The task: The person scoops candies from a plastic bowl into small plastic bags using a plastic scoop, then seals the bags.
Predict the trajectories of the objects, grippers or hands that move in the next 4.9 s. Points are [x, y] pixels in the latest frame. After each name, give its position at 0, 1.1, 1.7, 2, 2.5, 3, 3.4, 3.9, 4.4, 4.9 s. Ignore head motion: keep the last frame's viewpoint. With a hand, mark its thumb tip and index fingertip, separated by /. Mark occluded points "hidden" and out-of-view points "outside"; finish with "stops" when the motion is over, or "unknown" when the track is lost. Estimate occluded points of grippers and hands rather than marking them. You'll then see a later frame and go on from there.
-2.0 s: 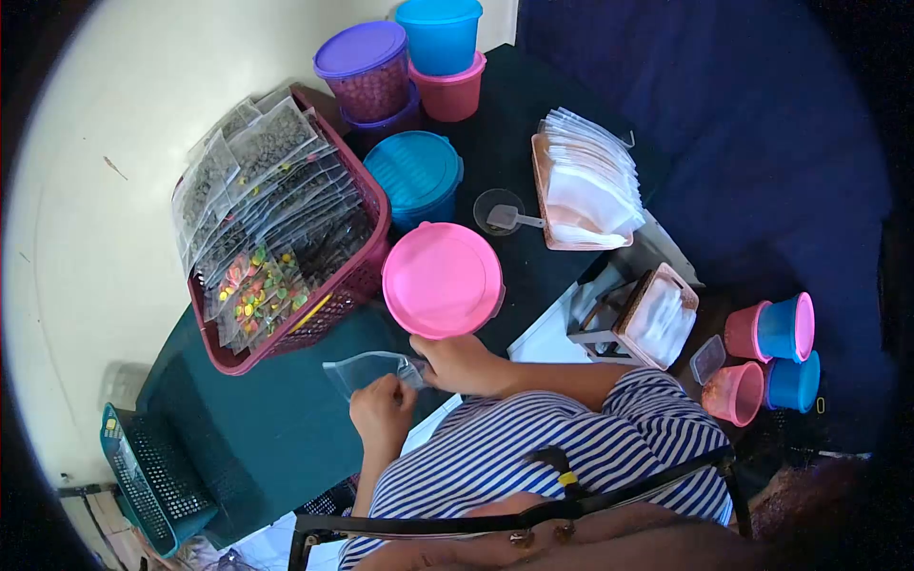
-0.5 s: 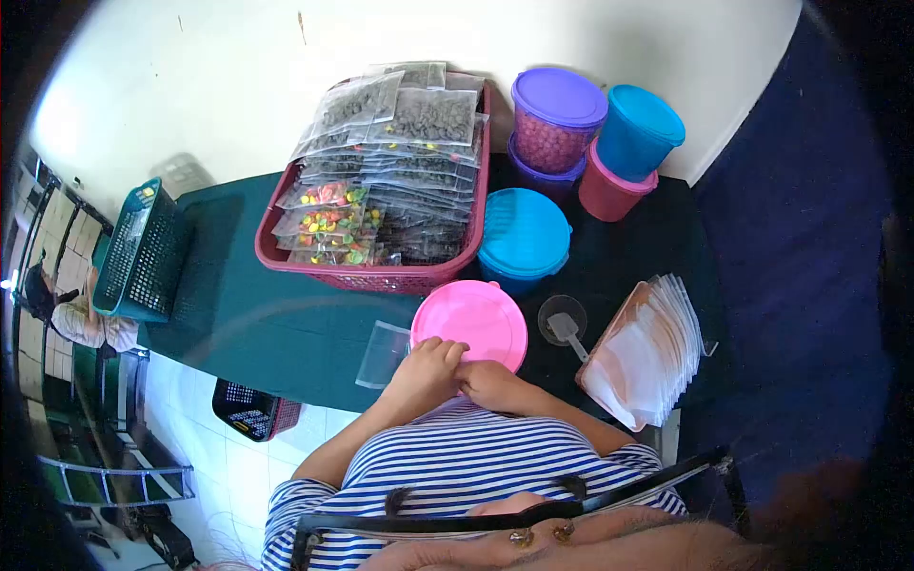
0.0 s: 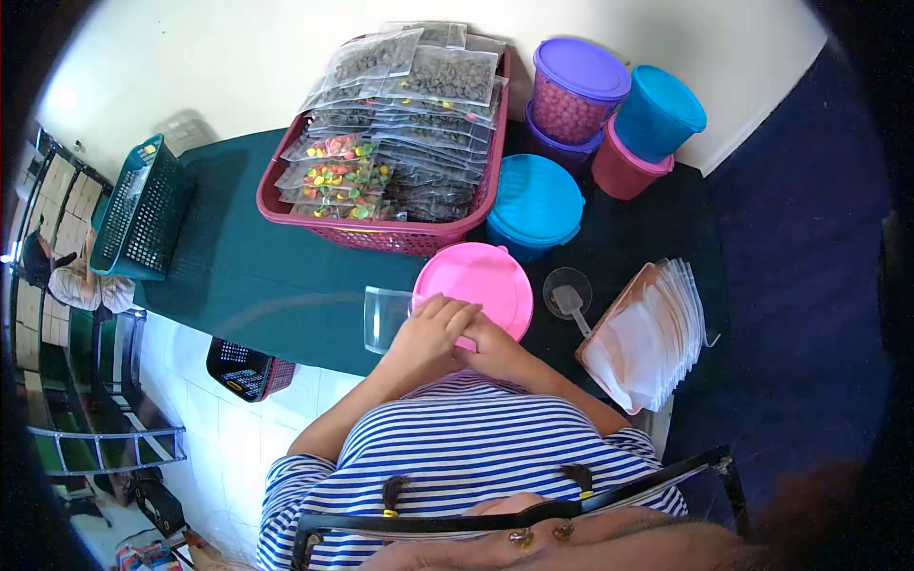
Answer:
pink round lid: [473, 293] [474, 294] [484, 300] [549, 254] [543, 199] stops
translucent plastic scoop: [573, 305] [573, 305] [573, 305] [573, 305] [572, 305] [571, 304] [571, 293] [495, 310] [457, 307] [492, 302]
small clear zip bag: [388, 320] [393, 328] [408, 328] [409, 327] [414, 322] [433, 318] [423, 316] [428, 312] [419, 315] [404, 323]
left hand: [462, 351]/[476, 308] [454, 361]/[464, 322] [426, 318]/[412, 303] [425, 316]/[415, 303] [432, 321]/[423, 304] [451, 319]/[439, 294] [438, 314]/[431, 292] [443, 317]/[436, 286] [436, 316]/[427, 288] [419, 322]/[404, 294]
right hand: [448, 350]/[439, 328] [453, 357]/[445, 338] [498, 360]/[502, 352] [587, 291]/[595, 289] [547, 244]/[558, 234] [574, 328]/[586, 325] [581, 320]/[588, 317] [507, 317]/[511, 315] [479, 309]/[476, 312] [522, 300]/[512, 306]

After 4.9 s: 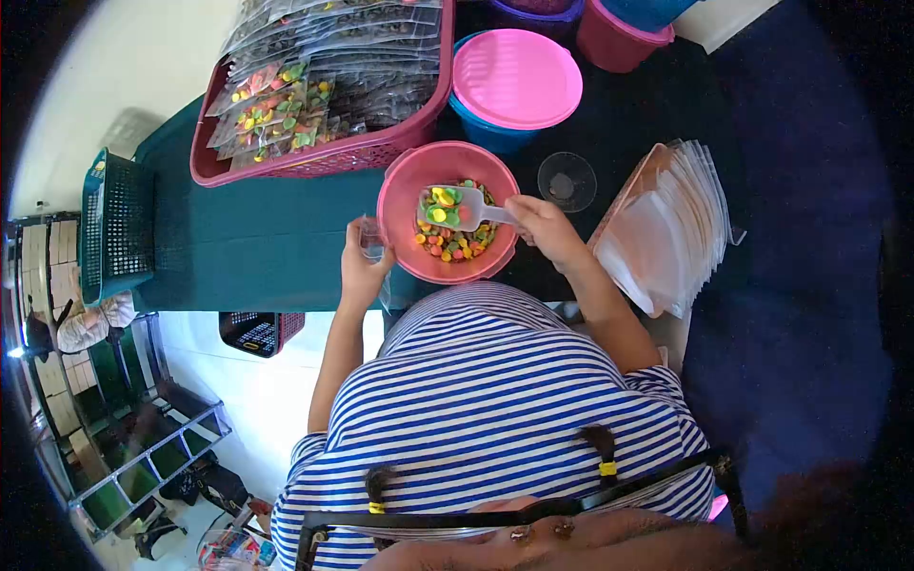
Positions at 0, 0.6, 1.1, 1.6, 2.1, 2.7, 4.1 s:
translucent plastic scoop: [468, 210] [504, 215] [501, 219] [469, 235] [466, 243] [467, 244] [453, 271]
small clear zip bag: [376, 251] [386, 250] [394, 254] [389, 264] [394, 266] [396, 268] [446, 273]
left hand: [392, 246]/[369, 218] [411, 251]/[371, 216] [420, 260]/[398, 218] [431, 268]/[414, 215] [448, 277]/[433, 220] [444, 280]/[433, 224] [460, 296]/[453, 237]
right hand: [505, 202]/[495, 210] [536, 201]/[542, 220] [533, 202]/[538, 222] [509, 219]/[518, 222] [503, 217]/[515, 221] [504, 213]/[520, 218] [451, 255]/[463, 246]

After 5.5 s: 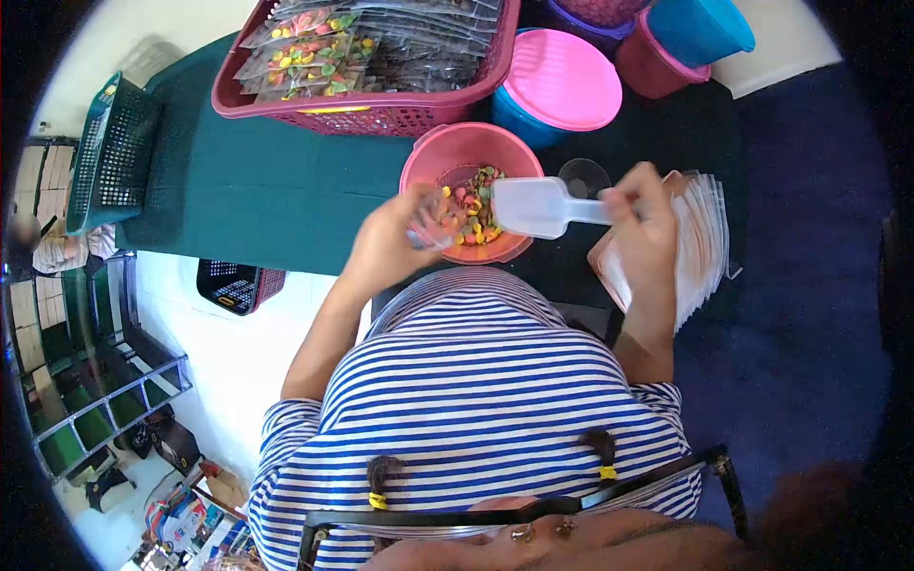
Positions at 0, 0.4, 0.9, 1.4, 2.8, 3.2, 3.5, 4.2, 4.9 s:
pink plastic candy tub: [473, 193] [473, 193] [498, 206] [501, 209] [471, 202] [436, 195] stops
translucent plastic scoop: [550, 208] [542, 198] [537, 210] [477, 215] [510, 200] [523, 200] [505, 204] [449, 229] [417, 210]
small clear zip bag: [426, 228] [390, 221] [438, 204] [443, 196] [385, 204] [366, 219] [341, 207] [350, 208] [315, 197]
left hand: [443, 251]/[440, 198] [413, 208]/[390, 183] [457, 214]/[438, 166] [457, 216]/[451, 162] [411, 191]/[385, 162] [385, 202]/[368, 179] [359, 195]/[348, 171] [365, 234]/[368, 180] [354, 218]/[362, 165]
right hand: [602, 188]/[611, 198] [573, 207]/[575, 199] [554, 223]/[557, 212] [498, 240]/[486, 230] [557, 225]/[547, 216] [569, 210]/[567, 210] [548, 215]/[548, 221] [509, 235]/[503, 235] [472, 199]/[468, 210]

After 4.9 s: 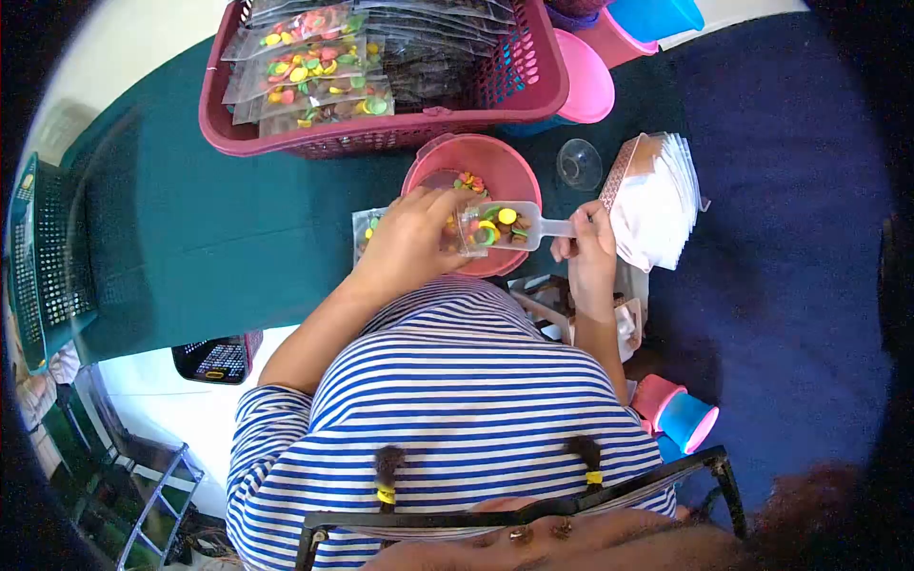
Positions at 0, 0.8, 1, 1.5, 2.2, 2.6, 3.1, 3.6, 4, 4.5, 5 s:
pink plastic candy tub: [471, 204] [471, 204] [471, 204] [471, 204] [471, 204] [485, 208] [491, 218] [486, 215] [486, 215] [486, 216] [460, 207]
translucent plastic scoop: [521, 226] [490, 228] [494, 242] [527, 262] [565, 223] [557, 223] [519, 199] [505, 195] [501, 209] [454, 222] [491, 212]
small clear zip bag: [410, 236] [442, 235] [448, 248] [454, 269] [372, 236] [392, 228] [429, 221] [430, 217] [432, 219] [432, 217] [382, 215]
left hand: [465, 249]/[471, 191] [477, 259]/[485, 195] [480, 275]/[504, 218] [483, 297]/[518, 268] [411, 214]/[390, 195] [427, 203]/[412, 181] [457, 217]/[452, 191] [458, 218]/[454, 187] [458, 215]/[455, 187] [458, 219]/[450, 192] [408, 210]/[398, 190]
right hand: [581, 209]/[574, 218] [517, 200]/[528, 198] [506, 235]/[520, 217] [552, 254]/[566, 238] [591, 215]/[598, 215] [570, 238]/[577, 230] [538, 230]/[531, 213] [523, 227]/[515, 212] [520, 232]/[511, 223] [475, 225]/[462, 215] [539, 218]/[519, 214]

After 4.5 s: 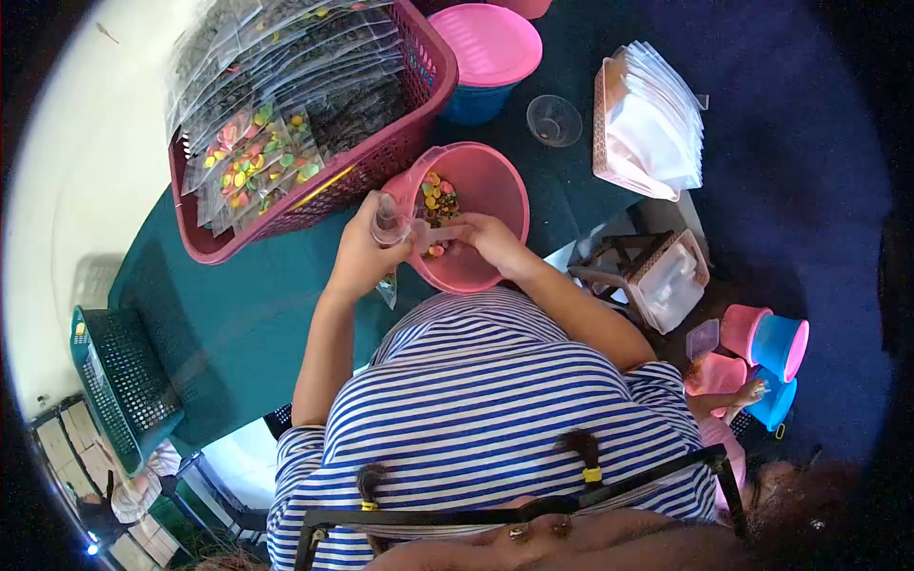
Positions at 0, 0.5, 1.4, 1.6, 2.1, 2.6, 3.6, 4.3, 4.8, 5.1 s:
pink plastic candy tub: [460, 217] [435, 221] stops
translucent plastic scoop: [434, 234] [447, 215] [470, 215] [470, 219] [460, 224] [461, 222] [493, 199] [500, 193] [521, 204] [568, 143]
small clear zip bag: [387, 246] [350, 260] [373, 261] [376, 267] [367, 274] [369, 273] [328, 279] [314, 285] [331, 279] [341, 273]
left hand: [411, 237]/[394, 216] [370, 246]/[356, 232] [399, 266]/[367, 230] [409, 279]/[385, 227] [417, 279]/[396, 223] [416, 278]/[395, 222] [349, 289]/[302, 227] [297, 279]/[296, 213] [332, 273]/[322, 219] [349, 267]/[328, 218]
right hand: [453, 229]/[440, 224] [496, 200]/[478, 204] [524, 172]/[511, 184] [512, 177]/[501, 188] [501, 181]/[496, 190] [504, 178]/[498, 189] [543, 166]/[531, 177] [551, 170]/[540, 180] [558, 185]/[555, 185] [612, 141]/[607, 144]

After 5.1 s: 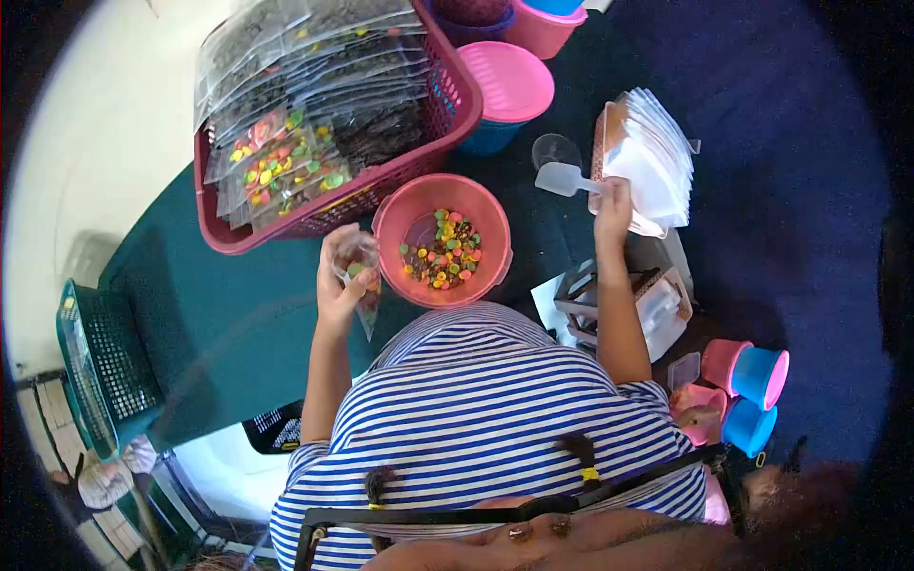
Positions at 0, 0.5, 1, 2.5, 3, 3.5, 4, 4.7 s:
pink round lid: [504, 81] [504, 81] [507, 80] [429, 248] stops
small clear zip bag: [361, 277] [363, 278] [363, 287] [393, 289] [406, 293] [418, 297] [422, 307] [416, 306]
left hand: [371, 271]/[354, 225] [377, 275]/[358, 228] [378, 280]/[357, 236] [398, 295]/[376, 239] [419, 296]/[391, 259] [408, 284]/[403, 275] [418, 291]/[412, 285] [406, 293]/[397, 295]
right hand: [610, 180]/[605, 183] [570, 191]/[576, 190] [524, 124]/[526, 110] [419, 284]/[409, 249] [427, 269]/[423, 257] [427, 278]/[424, 263] [427, 287]/[425, 277] [424, 290]/[426, 281]

